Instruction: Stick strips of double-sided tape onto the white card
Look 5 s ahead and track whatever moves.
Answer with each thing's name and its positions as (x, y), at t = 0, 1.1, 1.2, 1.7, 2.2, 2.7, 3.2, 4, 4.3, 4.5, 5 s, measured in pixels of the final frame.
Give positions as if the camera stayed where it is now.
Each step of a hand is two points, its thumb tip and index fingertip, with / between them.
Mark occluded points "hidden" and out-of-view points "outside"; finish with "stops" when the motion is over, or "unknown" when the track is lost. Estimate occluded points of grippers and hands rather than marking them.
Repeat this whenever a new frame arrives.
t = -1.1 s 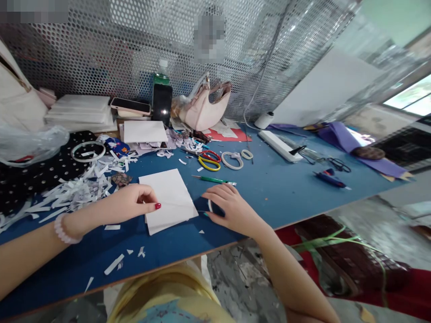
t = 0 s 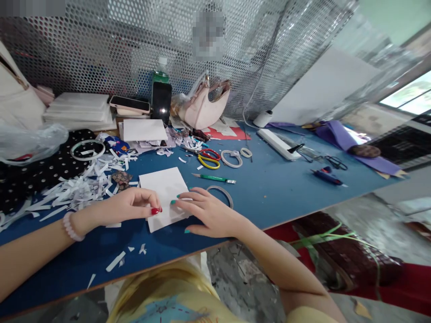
left hand: (160, 213)/(150, 215) (143, 178)/(150, 181) (147, 186)/(153, 184) (152, 203)/(157, 187) (153, 203)/(158, 187) (153, 203)/(159, 187) (154, 203)/(159, 187) (153, 205)/(159, 187) (154, 213)/(157, 187) stops
right hand: (184, 226)/(173, 204) (168, 209)/(175, 217) (168, 212)/(173, 221) (162, 217)/(169, 226) (163, 216)/(168, 224) (164, 216)/(171, 224) (165, 216)/(173, 221) (165, 215)/(173, 220) (164, 216)/(171, 222) (164, 216)/(171, 222) (174, 202)/(184, 209)

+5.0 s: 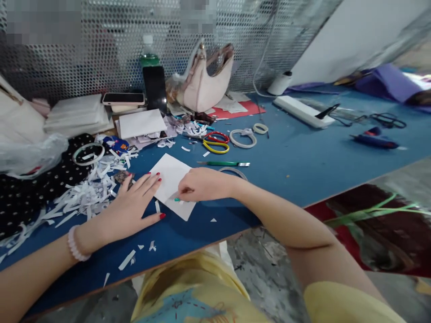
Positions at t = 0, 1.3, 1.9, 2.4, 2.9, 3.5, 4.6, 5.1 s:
left hand: (161, 211)/(163, 182) (160, 223)/(180, 208) (159, 223)/(179, 209) (160, 223)/(179, 209) (160, 223)/(179, 210) (161, 223)/(179, 209) (170, 218)/(182, 201) (165, 215)/(176, 205)
right hand: (179, 197)/(190, 202) (187, 195)/(193, 200) (187, 185)/(195, 187) (187, 184)/(194, 187) (186, 185)/(193, 188) (186, 185)/(193, 188) (182, 182)/(194, 181) (190, 165)/(193, 172)

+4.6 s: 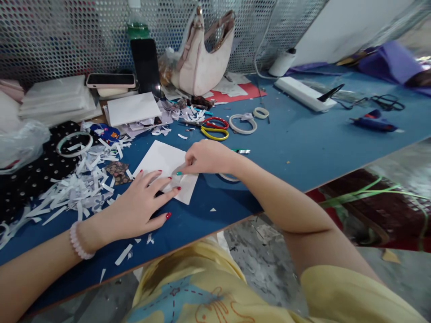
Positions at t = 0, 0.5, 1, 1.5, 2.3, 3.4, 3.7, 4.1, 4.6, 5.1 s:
white card: (166, 172) (168, 176) (160, 191) stops
left hand: (166, 210)/(179, 191) (161, 207)/(172, 196) (160, 203)/(172, 186) (158, 215)/(178, 201) (158, 217)/(180, 206) unknown
right hand: (178, 172)/(190, 170) (186, 153)/(189, 161) (198, 181)/(203, 179) (201, 171)/(202, 169) (197, 173)/(207, 172) (191, 169)/(201, 171) (191, 170)/(201, 171) (191, 169)/(200, 171) (185, 168)/(199, 170) (181, 174)/(196, 171)

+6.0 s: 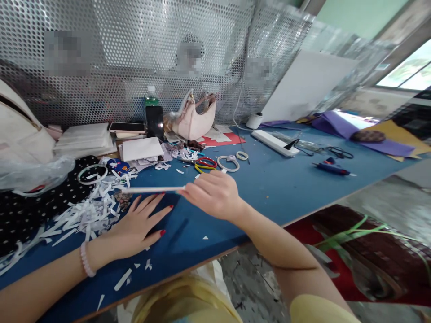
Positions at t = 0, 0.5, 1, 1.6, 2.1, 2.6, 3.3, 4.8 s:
white card: (155, 189) (162, 195) (160, 194) (160, 194) (161, 193) stops
roll of double-sided tape: (222, 206) (226, 209) (221, 218) (214, 229) stops
green craft knife: hidden (214, 186) (214, 186) (210, 185) (199, 194) (202, 194) (206, 194) (210, 181)
left hand: (160, 230)/(173, 211) (160, 233)/(174, 221) (155, 220)/(167, 207) (155, 219)/(168, 206) (155, 219)/(167, 207) (155, 219)/(167, 206) (156, 219)/(167, 206) (151, 214)/(146, 183)
right hand: (181, 183)/(192, 190) (187, 213)/(192, 215) (191, 212)/(189, 208) (208, 185)/(205, 184) (197, 194)/(192, 194) (193, 198)/(193, 199) (197, 196)/(194, 197) (194, 220)/(198, 224)

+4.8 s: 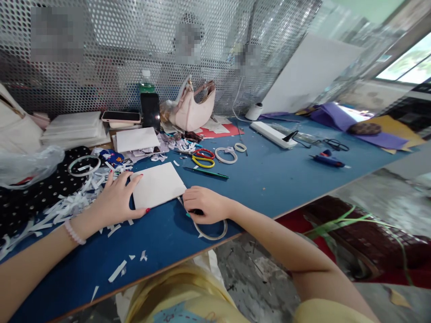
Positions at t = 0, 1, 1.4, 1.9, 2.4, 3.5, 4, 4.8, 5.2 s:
white card: (159, 186) (160, 185) (159, 182) (153, 165) (135, 151) (146, 203) (160, 225) (159, 209) (162, 209)
roll of double-sided tape: (211, 223) (211, 223) (213, 225) (208, 205) (204, 198) (211, 200) (213, 205) (205, 224) (203, 210)
left hand: (146, 206)/(141, 175) (149, 205)/(138, 172) (149, 201)/(138, 169) (142, 192)/(123, 155) (103, 155)/(138, 166) (133, 185)/(136, 172) (140, 251)/(164, 210) (155, 214)/(163, 207) (152, 213)/(155, 220)
right hand: (189, 212)/(194, 216) (189, 213)/(197, 217) (191, 211)/(198, 216) (197, 191)/(195, 193) (201, 181)/(200, 180) (199, 183)/(206, 180) (193, 190)/(199, 187) (184, 219)/(176, 226) (184, 202)/(178, 204)

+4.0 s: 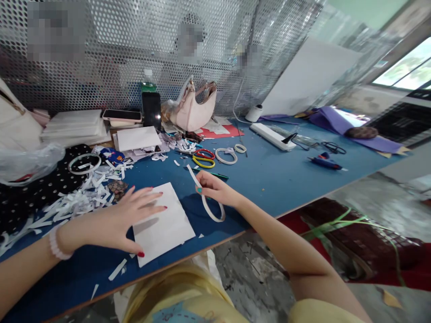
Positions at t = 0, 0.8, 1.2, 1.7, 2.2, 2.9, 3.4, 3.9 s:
white card: (160, 223) (160, 208) (163, 208) stops
roll of double-sided tape: (213, 205) (205, 223) (204, 209) (210, 186) stops
left hand: (141, 249)/(165, 209) (157, 213)/(164, 206) (153, 212)/(155, 219) (151, 222)/(161, 228) (146, 224)/(161, 232) (157, 225)/(175, 215) (158, 219)/(174, 212) (155, 215)/(170, 213)
right hand: (194, 190)/(200, 187) (185, 219)/(177, 225) (185, 201)/(179, 203) (201, 170)/(200, 176) (206, 171)/(204, 173) (180, 206)/(177, 206) (182, 204)/(181, 203) (183, 200)/(180, 199)

